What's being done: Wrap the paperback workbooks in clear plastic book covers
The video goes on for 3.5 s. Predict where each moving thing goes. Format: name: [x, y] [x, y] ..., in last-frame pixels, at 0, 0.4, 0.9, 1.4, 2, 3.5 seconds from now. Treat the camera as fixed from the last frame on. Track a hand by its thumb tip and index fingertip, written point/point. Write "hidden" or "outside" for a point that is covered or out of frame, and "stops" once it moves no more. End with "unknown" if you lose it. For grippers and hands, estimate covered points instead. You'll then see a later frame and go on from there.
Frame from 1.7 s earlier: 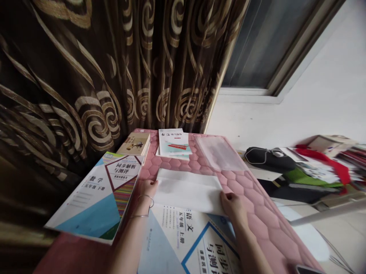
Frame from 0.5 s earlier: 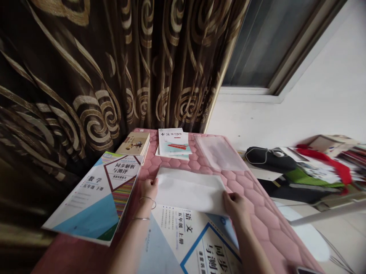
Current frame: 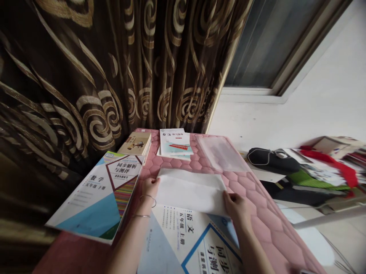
clear plastic book cover: [190, 186] [190, 187] [191, 178] [195, 174] stops
left hand: [159, 178]/[158, 187] [158, 183]/[157, 187] [155, 179]/[156, 181] [156, 175]/[155, 179] [157, 176]/[156, 182] [158, 172]/[153, 172]
right hand: [224, 191]/[224, 198] [223, 193]/[223, 200] [224, 188]/[224, 193] [230, 186]/[231, 192] [231, 189]/[232, 195] [228, 191]/[233, 197]

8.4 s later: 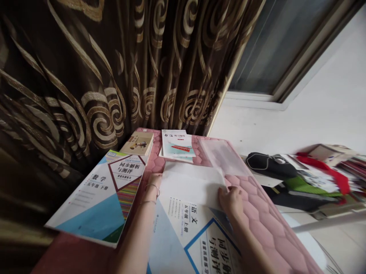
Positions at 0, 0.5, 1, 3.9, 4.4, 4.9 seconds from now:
right hand: [222, 187]/[227, 187] [167, 177]/[162, 177] [166, 176]/[158, 172] [166, 183]/[162, 178] [229, 194]/[227, 191] [230, 201]/[231, 197]

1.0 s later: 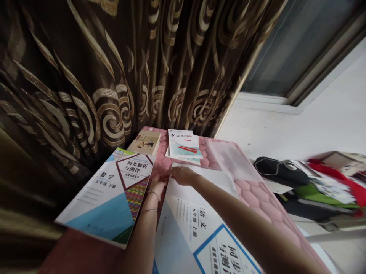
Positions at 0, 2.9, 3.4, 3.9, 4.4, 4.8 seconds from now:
blue and white Chinese workbook: [197, 219] [196, 219] [200, 219] [200, 223] [196, 232] [194, 229]
clear plastic book cover: [206, 181] [204, 184] [200, 181] [202, 182] [195, 189] [192, 188]
right hand: [173, 176]/[165, 172] [174, 184]/[169, 178] [239, 199]/[237, 195] [242, 206]/[242, 202] [240, 220]/[238, 218] [236, 213]/[234, 213]

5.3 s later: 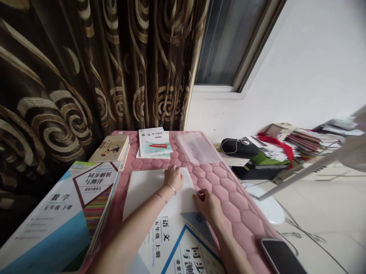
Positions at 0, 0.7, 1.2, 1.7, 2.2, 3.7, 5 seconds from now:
clear plastic book cover: [157, 186] [164, 187] [166, 185] [167, 183] [168, 184] [158, 183] [159, 187]
left hand: [181, 175]/[181, 174] [181, 162]/[182, 164] [189, 161]/[188, 162] [190, 159]/[190, 161] [191, 159]/[192, 160] [189, 183]/[189, 184] [123, 203]/[128, 201]
right hand: [196, 195]/[197, 194] [197, 194]/[200, 190] [197, 191]/[202, 192] [195, 190]/[199, 190] [195, 191]/[196, 190] [193, 188]/[190, 189] [194, 190]/[192, 188]

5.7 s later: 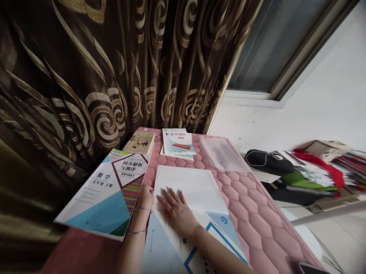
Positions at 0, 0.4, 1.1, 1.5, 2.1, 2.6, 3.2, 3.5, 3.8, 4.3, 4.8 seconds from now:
blue and white Chinese workbook: [190, 220] [190, 217] [191, 210] stops
left hand: [150, 191]/[153, 193] [148, 192]/[150, 184] [180, 191]/[177, 179] [188, 182]/[191, 173] [174, 173]/[166, 164] [167, 179]/[160, 171] [166, 191]/[163, 180] [167, 192]/[163, 180] [167, 191]/[163, 180] stops
right hand: [164, 210]/[158, 197] [166, 202]/[162, 188] [204, 212]/[204, 198] [179, 175]/[179, 168] [200, 175]/[207, 169] [200, 175]/[208, 169] [158, 172]/[165, 167] [159, 163]/[166, 159] [158, 171]/[163, 167] [159, 163]/[164, 162] [186, 181]/[190, 184]

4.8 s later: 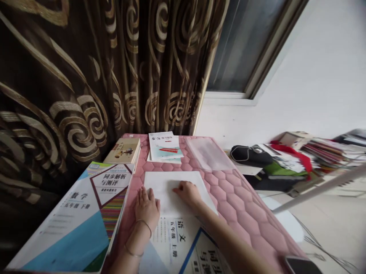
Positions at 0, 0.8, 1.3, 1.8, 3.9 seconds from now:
blue and white Chinese workbook: [178, 222] [178, 222] [178, 222] [178, 222] [193, 223]
left hand: [156, 199]/[150, 189] [215, 202]/[205, 188] [214, 204]/[205, 188] [214, 204]/[205, 188] [157, 175]/[153, 171]
right hand: [175, 188]/[179, 191] [202, 182]/[207, 184] [198, 171]/[206, 175] unknown

